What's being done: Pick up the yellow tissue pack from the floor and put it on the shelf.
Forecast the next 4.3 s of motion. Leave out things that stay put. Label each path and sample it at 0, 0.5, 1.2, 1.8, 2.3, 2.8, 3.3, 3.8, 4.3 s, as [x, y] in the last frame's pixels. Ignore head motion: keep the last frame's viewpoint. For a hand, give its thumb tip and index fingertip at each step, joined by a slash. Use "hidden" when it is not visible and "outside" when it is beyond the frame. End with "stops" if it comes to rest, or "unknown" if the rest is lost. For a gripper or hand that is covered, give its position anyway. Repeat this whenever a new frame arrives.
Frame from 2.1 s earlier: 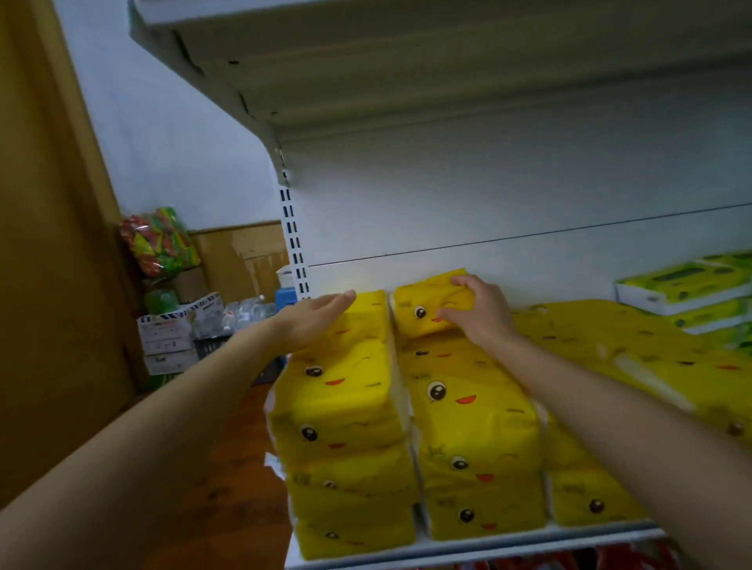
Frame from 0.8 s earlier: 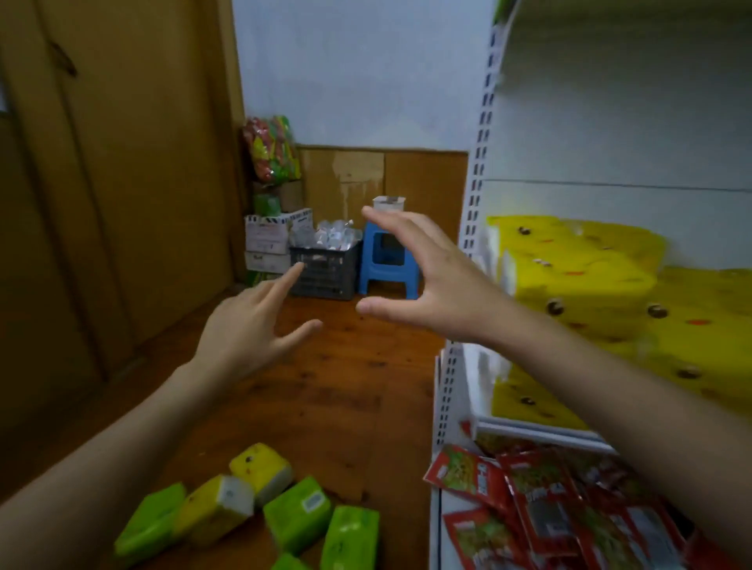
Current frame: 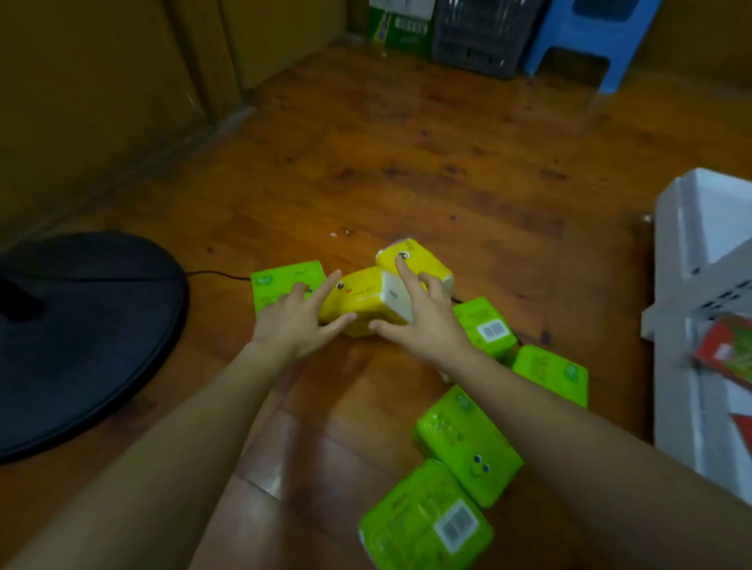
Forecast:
yellow tissue pack: [367, 299] [365, 283] hidden hidden hidden hidden hidden hidden hidden
left hand: [353, 309]/[339, 259] [364, 297]/[337, 250] unknown
right hand: [368, 323]/[399, 254] [360, 299]/[381, 253] unknown

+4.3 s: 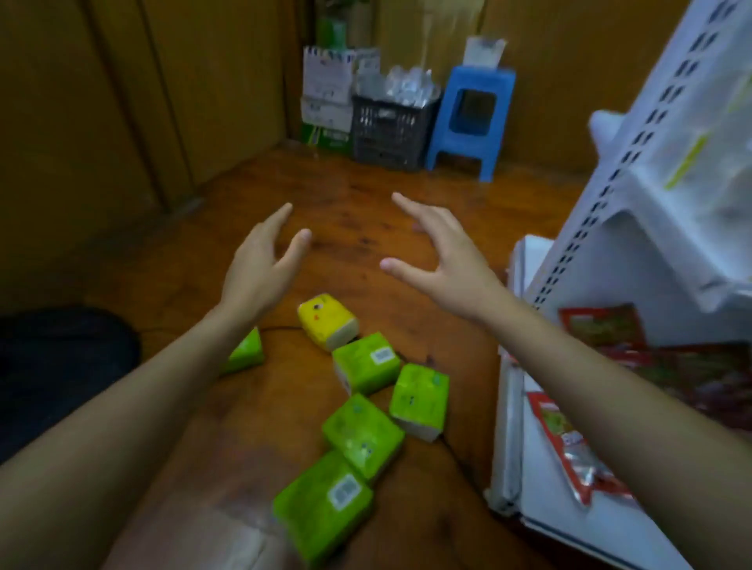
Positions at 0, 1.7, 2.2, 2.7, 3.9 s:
yellow tissue pack: [328, 321] [324, 271] [425, 38] hidden outside
left hand: [307, 231]/[288, 201] [312, 269]/[304, 252] [421, 14]/outside unknown
right hand: [379, 263]/[391, 196] [321, 286]/[339, 255] [415, 72]/outside unknown

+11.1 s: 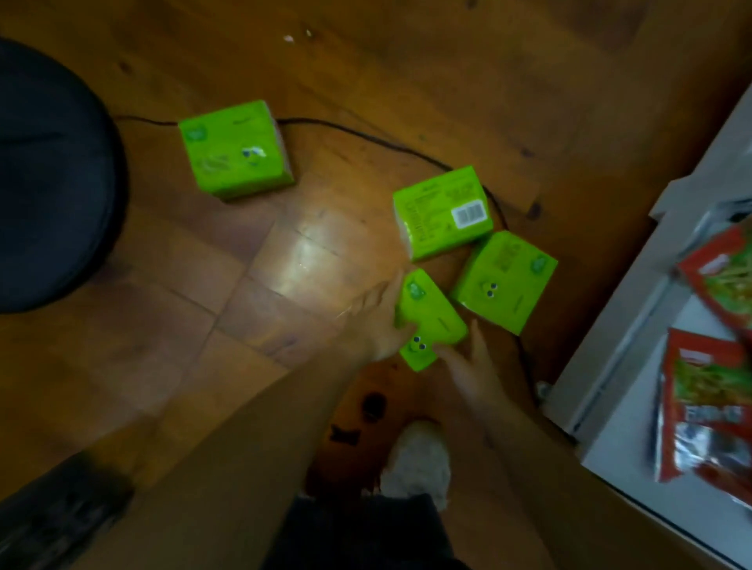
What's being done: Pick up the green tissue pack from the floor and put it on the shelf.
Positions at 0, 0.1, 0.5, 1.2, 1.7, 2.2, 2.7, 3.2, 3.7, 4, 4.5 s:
right hand: [420, 340]/[442, 315] [422, 328]/[453, 311] [434, 335]/[510, 282] unknown

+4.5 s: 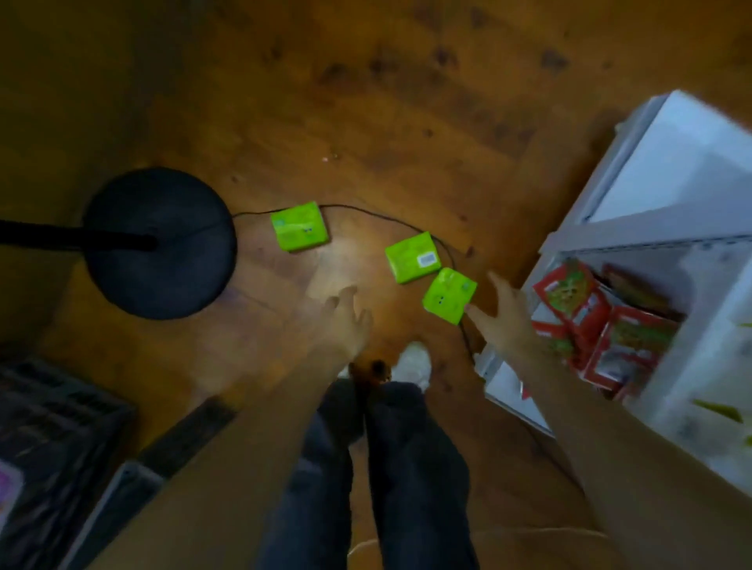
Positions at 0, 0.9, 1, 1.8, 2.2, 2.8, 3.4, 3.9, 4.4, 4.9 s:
left hand: [368, 311]/[354, 288] [455, 322]/[438, 292] [454, 325]/[432, 275] unknown
right hand: [450, 319]/[469, 290] [444, 289]/[467, 272] [434, 279]/[469, 254] unknown

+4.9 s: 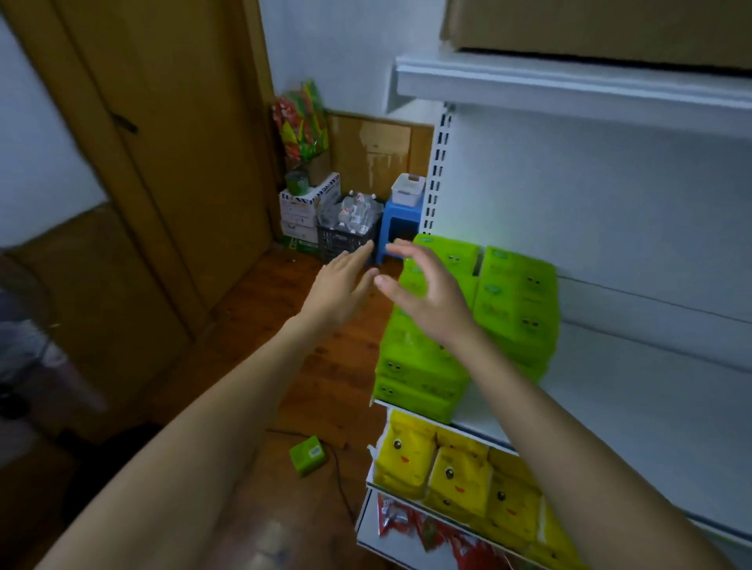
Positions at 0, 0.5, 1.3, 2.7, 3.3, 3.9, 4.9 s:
green tissue pack: [308, 455] [308, 455] [308, 455] [226, 357] [190, 296] [445, 309] [499, 399]
left hand: [376, 268]/[370, 238] [144, 313]/[142, 300] [269, 423]/[265, 421] [208, 367]/[205, 359] [145, 293]/[162, 276] [377, 316]/[379, 288] [459, 371]/[461, 330]
right hand: [375, 276]/[380, 249] [202, 316]/[220, 297] [294, 427]/[305, 415] [226, 354]/[247, 335] [187, 314]/[221, 268] [425, 338]/[487, 296] [489, 426]/[527, 397]

